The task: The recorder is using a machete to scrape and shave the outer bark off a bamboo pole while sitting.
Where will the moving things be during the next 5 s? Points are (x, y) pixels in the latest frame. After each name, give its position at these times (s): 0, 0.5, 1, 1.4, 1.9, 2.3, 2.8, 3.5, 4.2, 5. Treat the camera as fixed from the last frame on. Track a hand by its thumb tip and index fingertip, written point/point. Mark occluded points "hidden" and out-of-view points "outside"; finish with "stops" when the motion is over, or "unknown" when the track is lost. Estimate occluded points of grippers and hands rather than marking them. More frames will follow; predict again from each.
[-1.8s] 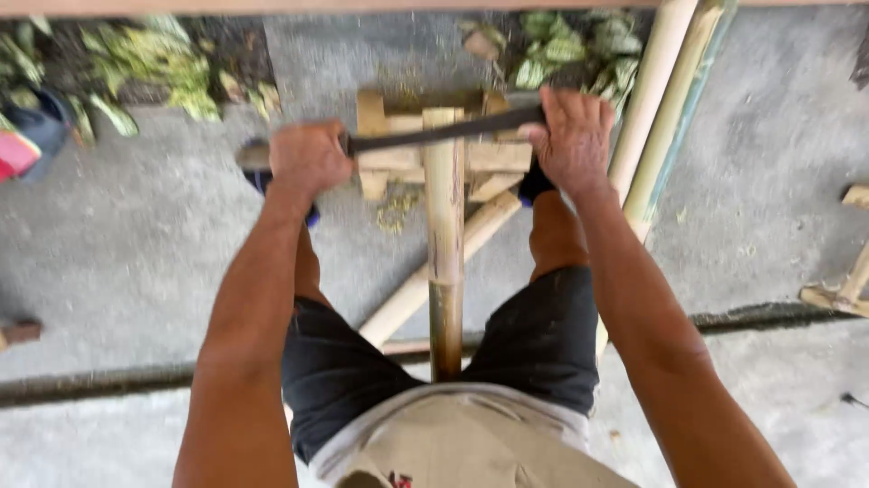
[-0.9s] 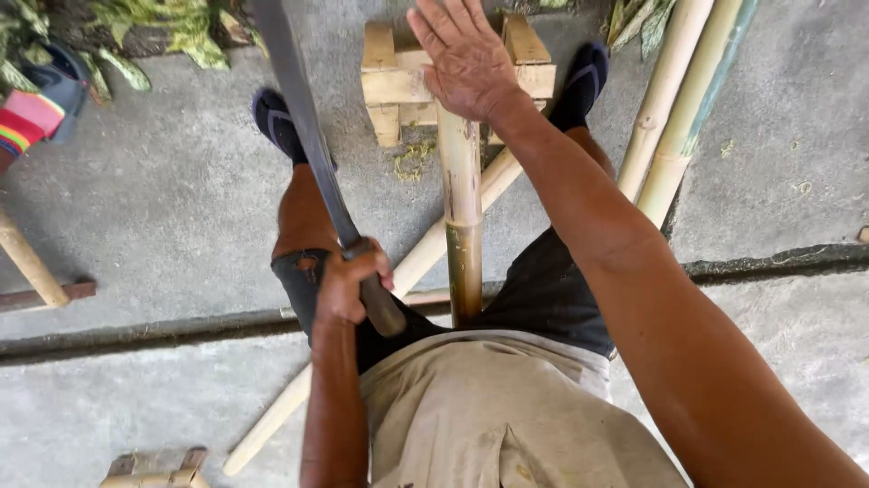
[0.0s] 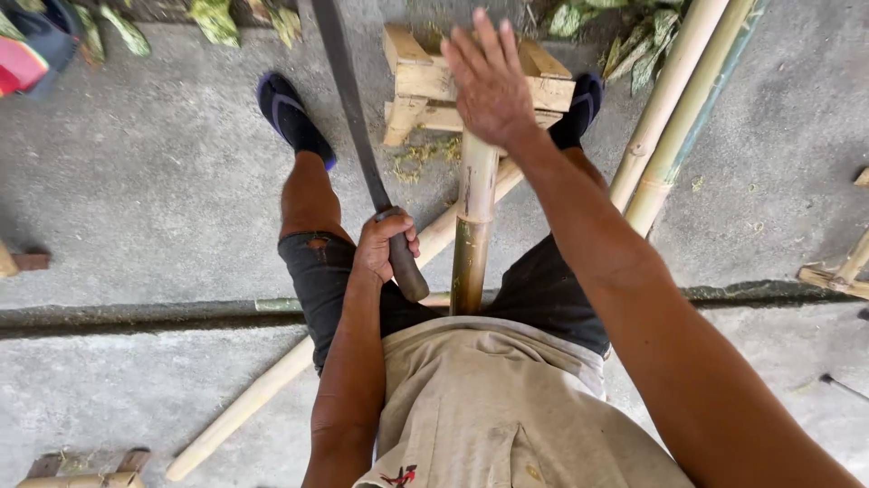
machete with wooden handle: (357, 129) (399, 161) (448, 226) (408, 207) (459, 203) (463, 152) (488, 145) (488, 141) (491, 176) (502, 170)
scraped bamboo pole: (474, 210) (474, 210) (474, 210) (474, 210) (469, 166) stops
left hand: (408, 221)/(407, 219) (420, 261)/(424, 261) (457, 328)/(451, 306) (444, 290)/(430, 280) (441, 242)/(426, 249) (425, 190)/(418, 188) (470, 151)/(432, 155) (474, 163)/(437, 165) (479, 178)/(447, 176) (481, 177)/(450, 183)
right hand: (456, 91)/(442, 41) (469, 132)/(471, 104) (484, 158)/(461, 147) (465, 216)/(465, 223) (447, 239)/(478, 219) (446, 239)/(484, 213) stops

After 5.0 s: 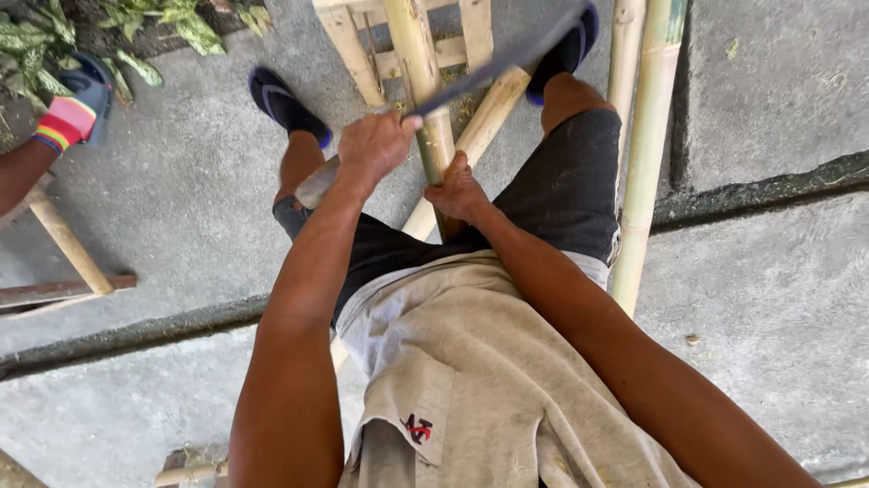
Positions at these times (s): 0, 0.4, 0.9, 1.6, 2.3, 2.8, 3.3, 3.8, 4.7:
machete with wooden handle: (443, 98) (336, 121) (338, 129) (301, 158) (301, 162) (324, 167) (331, 173) (331, 181) (335, 187)
scraped bamboo pole: (430, 114) (428, 111) (423, 96) (432, 114) (431, 116) (432, 116) (438, 119) stops
left hand: (417, 110)/(396, 127) (336, 158)/(340, 182) (337, 181)/(341, 205) (314, 212)/(323, 233) (312, 198)/(320, 223) (332, 203)/(336, 228) (338, 208)/(341, 232) (337, 206)/(343, 230) (347, 214)/(351, 222)
right hand: (425, 189)/(463, 151) (427, 96)/(459, 86) (414, 132)/(453, 93) (429, 159)/(436, 134) (411, 165)/(440, 143) (419, 170)/(438, 139) (428, 173)/(437, 143) (429, 174)/(450, 146) (425, 175)/(460, 146)

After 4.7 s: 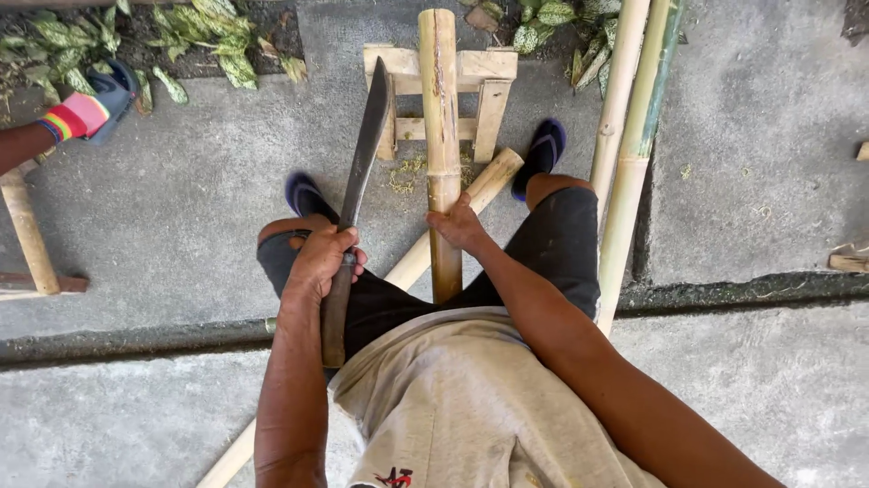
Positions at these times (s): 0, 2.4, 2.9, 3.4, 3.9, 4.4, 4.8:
machete with wooden handle: (350, 206) (409, 24) (407, 25) (408, 42) (413, 52) (410, 100) (409, 38)
scraped bamboo pole: (443, 171) (442, 149) stops
left hand: (356, 231)/(357, 240) (396, 33)/(370, 51) (397, 28)/(367, 44) (401, 41)/(364, 56) (404, 55)/(366, 74) (400, 95)/(365, 116) (402, 39)/(366, 58)

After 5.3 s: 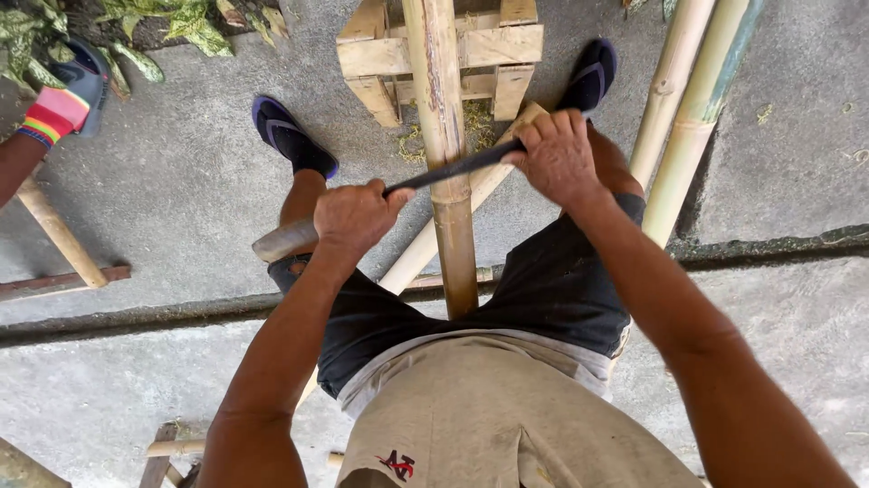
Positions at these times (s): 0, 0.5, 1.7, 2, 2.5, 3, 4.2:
machete with wooden handle: (424, 179) (405, 33) (410, 65) (425, 140) (427, 181) (416, 80) (405, 67)
left hand: (410, 187)/(376, 200) (393, 52)/(352, 73) (392, 84)/(352, 104) (411, 151)/(376, 170) (413, 193)/(377, 209) (401, 96)/(359, 113) (395, 80)/(355, 99)
right hand: (501, 153)/(521, 125) (494, 20)/(516, 18) (490, 48)/(512, 34) (495, 123)/(522, 103) (500, 169)/(519, 148) (497, 58)/(518, 41) (513, 45)/(518, 43)

